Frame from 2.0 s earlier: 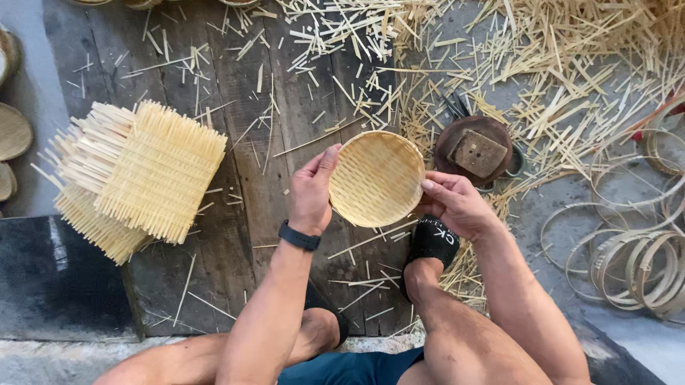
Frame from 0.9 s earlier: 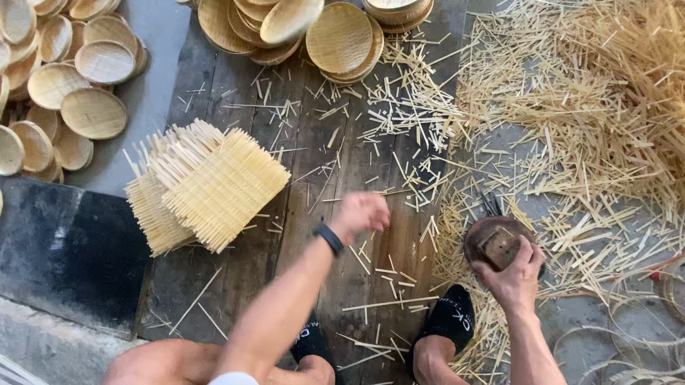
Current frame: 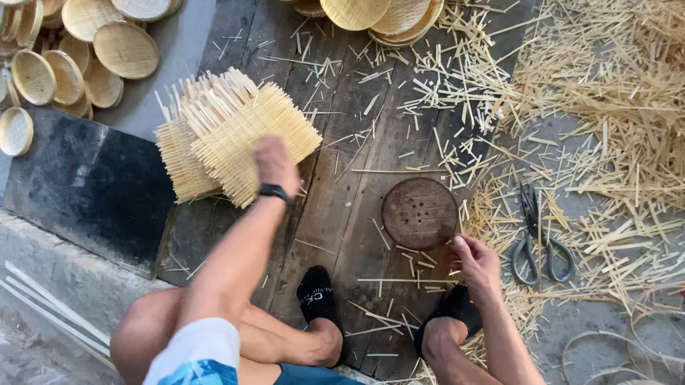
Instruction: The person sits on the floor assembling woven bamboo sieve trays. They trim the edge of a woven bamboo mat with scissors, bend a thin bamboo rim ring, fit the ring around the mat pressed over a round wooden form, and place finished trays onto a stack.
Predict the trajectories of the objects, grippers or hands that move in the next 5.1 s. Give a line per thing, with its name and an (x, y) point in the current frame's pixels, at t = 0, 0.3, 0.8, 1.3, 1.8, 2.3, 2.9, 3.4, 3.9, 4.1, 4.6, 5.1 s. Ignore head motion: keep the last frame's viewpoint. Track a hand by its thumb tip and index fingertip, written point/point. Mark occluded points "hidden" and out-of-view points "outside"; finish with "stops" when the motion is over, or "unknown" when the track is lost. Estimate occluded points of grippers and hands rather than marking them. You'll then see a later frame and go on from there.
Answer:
woven bamboo mat: (257, 143) (257, 140) (424, 222) (423, 223) (407, 229) (428, 222) stops
thin bamboo rim ring: hidden hidden hidden hidden hidden outside (472, 262) (449, 291) (435, 271) (433, 195) (428, 251) (424, 219)
left hand: (299, 170)/(278, 130) (269, 162)/(260, 143) (396, 267)/(424, 253) (385, 210)/(381, 203) (374, 219)/(362, 197) (368, 192)/(344, 165) (412, 207)/(439, 229) (430, 180)/(431, 247) (405, 172)/(421, 217) (364, 156)/(389, 160) (411, 193)/(396, 211) (397, 193)/(395, 187)
right hand: (458, 239)/(452, 239) (464, 243)/(455, 246) (462, 228)/(458, 221) (457, 236)/(461, 224) (596, 338)/(642, 341) (645, 354)/(637, 343) (537, 269)/(560, 236) (436, 245)/(438, 235) (441, 215)/(443, 205) (535, 201)/(492, 210) (485, 209)/(486, 238) (465, 223)/(471, 219)

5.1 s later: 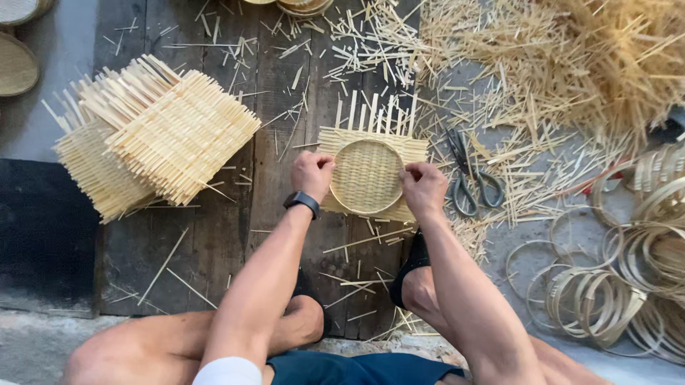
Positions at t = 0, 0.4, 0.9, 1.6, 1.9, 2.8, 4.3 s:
large metal scissors: (470, 174) (470, 174) (470, 174) (470, 174) (470, 174) (470, 174) (417, 197)
woven bamboo mat: (370, 174) (370, 174) (370, 174) (368, 171) (379, 166) (371, 175) (378, 187)
thin bamboo rim ring: (367, 176) (362, 176) (366, 174) (367, 176) (378, 178) (369, 181) (377, 190)
left hand: (336, 157)/(334, 152) (331, 162)/(328, 160) (334, 161)/(330, 159) (339, 155)/(334, 149) (373, 139)/(373, 139) (376, 157)/(367, 140) (381, 213)/(377, 166)
right hand: (403, 172)/(407, 167) (400, 165)/(403, 161) (400, 165)/(404, 163) (383, 182)/(395, 156) (354, 206)/(354, 171) (405, 125)/(400, 131) (431, 206)/(448, 196)

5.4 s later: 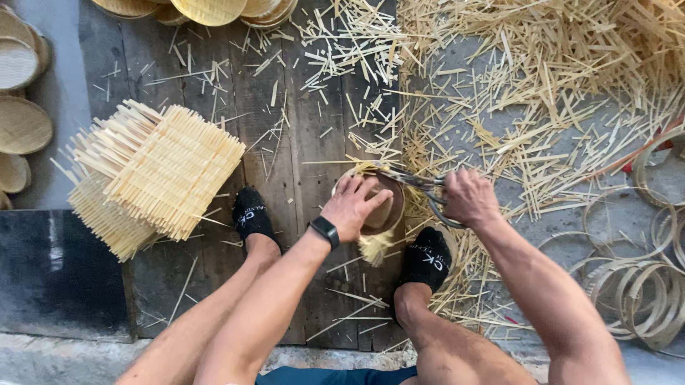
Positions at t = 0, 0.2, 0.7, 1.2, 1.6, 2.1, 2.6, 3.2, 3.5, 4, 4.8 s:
large metal scissors: (423, 187) (432, 186) (423, 186) (429, 192) (418, 185) (426, 189) (428, 190) (424, 185) (429, 184) (420, 183) (457, 173)
woven bamboo mat: (369, 203) (367, 195) (370, 199) (367, 195) (368, 198) (362, 196) (364, 197) (367, 191) (366, 189) (370, 194) hidden
left hand: (361, 224)/(388, 191) (390, 221)/(362, 176) (385, 220)/(364, 175) (378, 221)/(368, 171) (373, 225)/(373, 173) (375, 213)/(353, 175) (369, 219)/(366, 177) (386, 213)/(357, 173) (381, 213)/(366, 172) (390, 212)/(364, 169) (374, 227)/(380, 186)
right hand: (448, 189)/(458, 187) (451, 190)/(459, 180) (435, 199)/(455, 183) (437, 203)/(444, 203) (428, 199)/(451, 182) (444, 193)/(457, 184) (447, 193)/(456, 182) (434, 197)/(454, 180) (435, 195)/(455, 173) (435, 197)/(454, 177) (469, 189)/(483, 184)

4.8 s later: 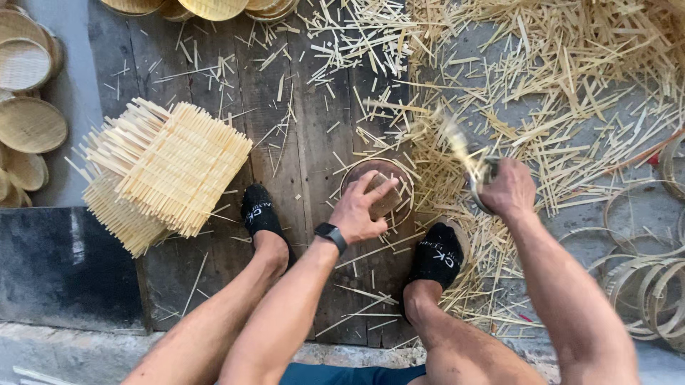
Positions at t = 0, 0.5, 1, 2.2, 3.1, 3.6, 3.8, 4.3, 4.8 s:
round dark wooden form with block handle: (378, 192) (390, 205) (386, 202) (400, 203) (428, 195) (382, 189) (374, 183) (374, 182) hidden
large metal scissors: (471, 166) (503, 159) stops
woven bamboo mat: hidden hidden hidden (384, 192) outside hidden hidden hidden hidden
thin bamboo rim ring: (378, 192) (390, 202) (387, 201) (384, 192) outside hidden hidden hidden hidden
woven bamboo mat: (185, 168) (185, 168) (185, 168) (185, 168) (185, 168) (185, 168) (185, 168) (121, 125) (378, 187)
left hand: (384, 223)/(390, 180) (392, 168)/(385, 160) (357, 174)/(353, 172) (375, 204)/(369, 184) (316, 106)/(330, 116) (358, 171)/(353, 166) (272, 159)/(259, 140) (164, 141)/(153, 122) (373, 235)/(368, 210)
right hand: (483, 182)/(498, 177) (415, 189)/(414, 190) (413, 205)/(413, 207) (411, 203)/(416, 189) (448, 195)/(436, 205) (411, 185)/(403, 184) (404, 187)/(397, 192) (429, 178)/(416, 180) (414, 189)/(416, 177)

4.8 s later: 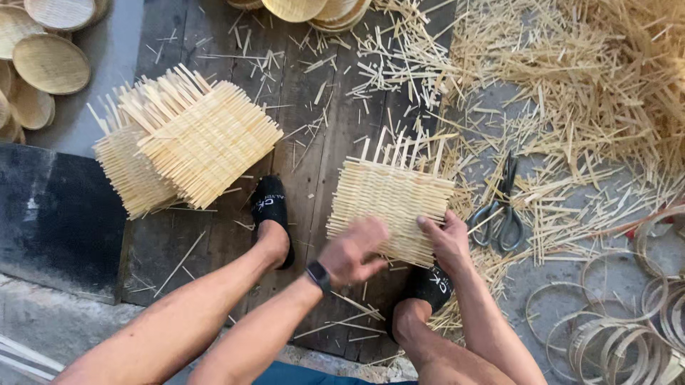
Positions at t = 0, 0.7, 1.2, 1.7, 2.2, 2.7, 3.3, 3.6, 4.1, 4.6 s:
thin bamboo rim ring: hidden hidden (626, 255) (453, 242) (425, 281) (389, 183) (391, 205) (389, 214) (390, 206) (387, 207)
left hand: (377, 254)/(379, 229) (334, 214)/(327, 199) (300, 180)/(284, 164) (420, 182)/(429, 191) (383, 161)/(381, 221) (322, 148)/(349, 152) (359, 166)/(354, 185) (347, 162)/(346, 181) (358, 188)/(356, 184) (357, 196)/(351, 187)
right hand: (420, 220)/(422, 210) (484, 232)/(494, 231) (575, 263)/(579, 261) (511, 229)/(513, 204) (406, 225)/(406, 224) (473, 162)/(439, 168) (448, 176)/(443, 208) (441, 184)/(445, 220) (427, 204)/(433, 195) (425, 204)/(429, 199)

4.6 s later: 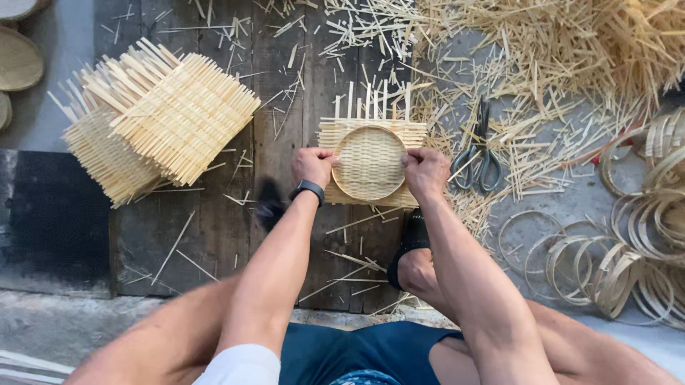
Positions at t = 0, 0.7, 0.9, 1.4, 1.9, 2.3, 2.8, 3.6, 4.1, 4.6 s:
woven bamboo mat: (371, 160) (371, 160) (371, 158) (384, 151) (384, 152) (387, 154) (385, 158) (386, 155) (372, 165) (391, 140)
thin bamboo rim ring: (370, 163) (371, 166) (372, 166) (381, 169) (381, 171) (382, 170) (381, 170) (380, 171) (371, 178) (383, 142)
left hand: (339, 155)/(333, 148) (339, 155)/(336, 151) (341, 153)/(337, 150) (371, 132)/(372, 128) (371, 140)/(372, 131) (374, 139)/(373, 131) (374, 138)/(371, 133) (373, 133)/(372, 130) (369, 133)/(364, 141) (377, 168)/(374, 160)
right hand: (406, 154)/(409, 149) (406, 158)/(411, 152) (404, 163)/(410, 150) (361, 198)/(357, 158) (357, 198)/(355, 168) (356, 201)/(354, 172) (361, 212)/(367, 203) (361, 201)/(360, 171) (379, 138)/(377, 145) (538, 166)/(545, 171)

